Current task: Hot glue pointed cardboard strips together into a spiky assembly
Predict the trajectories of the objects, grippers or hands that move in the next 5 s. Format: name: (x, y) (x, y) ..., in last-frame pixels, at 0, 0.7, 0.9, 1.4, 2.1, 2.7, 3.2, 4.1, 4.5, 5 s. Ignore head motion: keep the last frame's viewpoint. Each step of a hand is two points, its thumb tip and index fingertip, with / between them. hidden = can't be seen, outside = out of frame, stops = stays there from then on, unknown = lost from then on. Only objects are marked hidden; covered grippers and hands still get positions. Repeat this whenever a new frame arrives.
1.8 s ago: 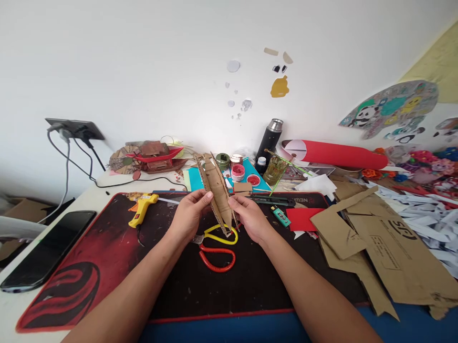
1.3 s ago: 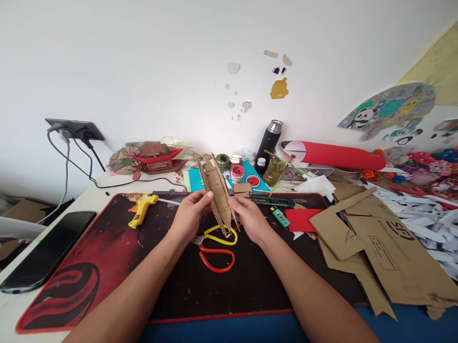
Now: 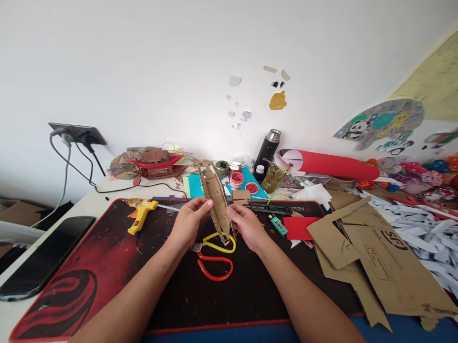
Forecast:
pointed brown cardboard strip assembly: (217, 202) (218, 205) (218, 203) (213, 210) (207, 202) (201, 210) (202, 207) (202, 203) (202, 197) (203, 196)
left hand: (217, 200)/(214, 204) (212, 206)/(216, 200) (213, 202)/(214, 197) (202, 198)/(212, 199) (211, 199)/(205, 193) (201, 191)/(202, 194) (197, 187)/(201, 186) (187, 182)/(190, 184) (187, 182)/(189, 180) (209, 195)/(207, 188)
right hand: (225, 207)/(223, 214) (231, 203)/(223, 213) (229, 204)/(221, 211) (224, 209)/(220, 226) (212, 224)/(212, 209) (210, 227)/(207, 217) (213, 226)/(210, 220) (225, 207)/(221, 213) (226, 207)/(224, 199) (226, 208)/(227, 199)

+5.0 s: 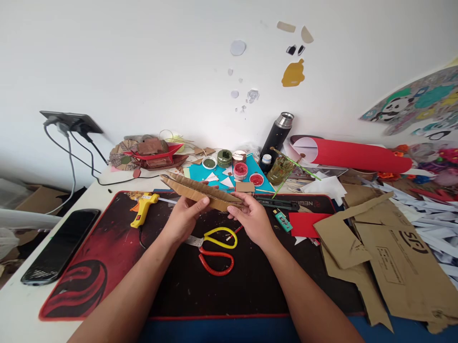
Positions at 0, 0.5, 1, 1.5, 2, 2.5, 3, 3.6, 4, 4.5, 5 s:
pointed brown cardboard strip assembly: (203, 193) (200, 192) (208, 195) (209, 194) (206, 194) (202, 202) (220, 233) (216, 234) (215, 242) (215, 242) (215, 247)
left hand: (207, 195)/(206, 184) (201, 190)/(198, 187) (207, 192)/(206, 193) (208, 192)/(207, 190) (209, 195)/(208, 188) (220, 208)/(209, 188) (216, 202)/(218, 193) (221, 213)/(226, 199) (221, 209)/(224, 201) (219, 207)/(218, 206) (218, 208)/(219, 207)
right hand: (227, 206)/(229, 195) (228, 202)/(227, 197) (231, 201)/(232, 205) (233, 199)/(233, 201) (235, 198)/(234, 201) (246, 192)/(237, 204) (244, 193)/(242, 197) (229, 204)/(227, 206) (231, 204)/(230, 206) (227, 208)/(229, 212) (228, 210)/(232, 215)

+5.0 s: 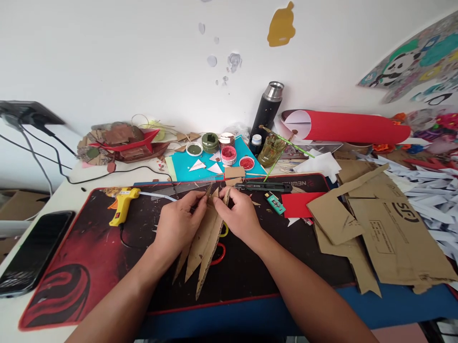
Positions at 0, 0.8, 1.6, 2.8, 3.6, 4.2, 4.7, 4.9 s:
pointed brown cardboard strip assembly: (203, 238) (208, 246) (212, 245) (198, 230) (180, 239) (207, 246) (209, 242) (208, 243)
left hand: (204, 198)/(206, 197) (209, 202)/(212, 200) (211, 202)/(214, 201) (208, 196)/(212, 188) (212, 201)/(214, 223) (205, 206)/(210, 203) stops
right hand: (215, 198)/(220, 203) (219, 199)/(226, 204) (220, 199)/(229, 204) (221, 187)/(214, 198) (213, 197)/(210, 201) (216, 193)/(223, 207) stops

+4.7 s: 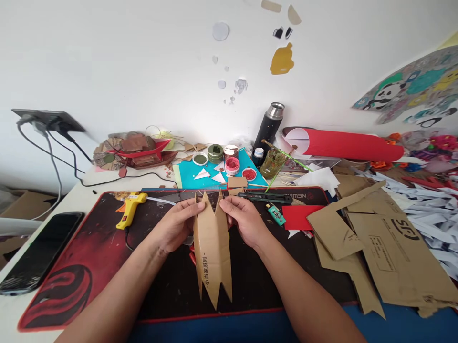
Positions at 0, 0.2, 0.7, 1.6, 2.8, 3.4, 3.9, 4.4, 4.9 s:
pointed brown cardboard strip assembly: (212, 248) (211, 248) (211, 248) (206, 232) (207, 221) (206, 233) (208, 233) (210, 233) (211, 236)
left hand: (209, 204)/(213, 207) (210, 205)/(212, 209) (213, 203)/(213, 207) (185, 196)/(202, 184) (205, 198)/(207, 191) (208, 208)/(213, 201) (209, 202)/(211, 200) (212, 200)/(210, 206) (212, 201)/(208, 211)
right hand: (219, 201)/(223, 214) (218, 202)/(224, 216) (219, 201)/(226, 215) (213, 206)/(209, 204) (212, 207)/(220, 211) (219, 201)/(220, 204) (220, 200)/(220, 203) (220, 200)/(222, 204) (219, 200)/(222, 207)

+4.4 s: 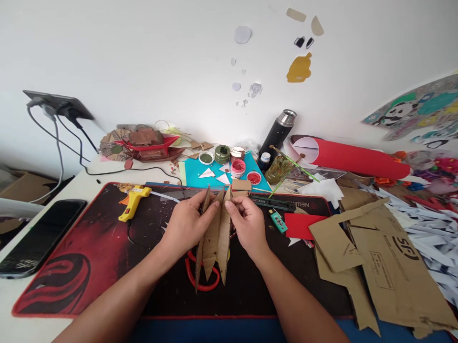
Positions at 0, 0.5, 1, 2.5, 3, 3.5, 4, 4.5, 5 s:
left hand: (218, 201)/(214, 206) (217, 202)/(212, 212) (217, 200)/(206, 213) (215, 200)/(206, 212) (217, 201)/(206, 213) (216, 201)/(212, 211) (217, 201)/(208, 212) (218, 200)/(214, 207) (214, 192)/(214, 193)
right hand: (226, 202)/(226, 206) (225, 202)/(226, 209) (223, 202)/(226, 210) (224, 200)/(225, 209) (224, 200)/(226, 209) (225, 200)/(227, 208) (224, 201)/(226, 210) (224, 200)/(225, 209) (219, 207)/(216, 208)

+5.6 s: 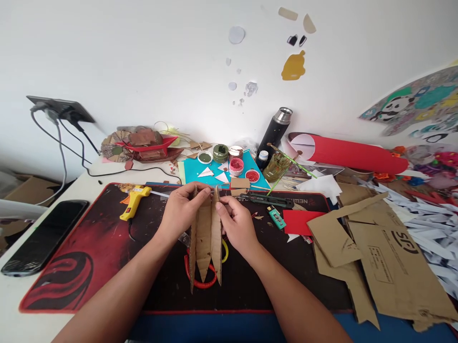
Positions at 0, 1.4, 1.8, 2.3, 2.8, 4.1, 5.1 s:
pointed brown cardboard strip assembly: (205, 234) (208, 231) (205, 233) (214, 234) (213, 235) (209, 232) (206, 222)
left hand: (211, 188)/(212, 193) (213, 198)/(211, 195) (209, 196)/(205, 201) (212, 197)/(207, 202) (212, 198)/(208, 203) (202, 246)/(214, 252) (202, 218)/(205, 218)
right hand: (216, 203)/(213, 205) (222, 198)/(220, 204) (221, 198)/(220, 203) (224, 196)/(222, 205) (224, 195)/(223, 206) (233, 219)/(212, 209) (220, 220)/(209, 206)

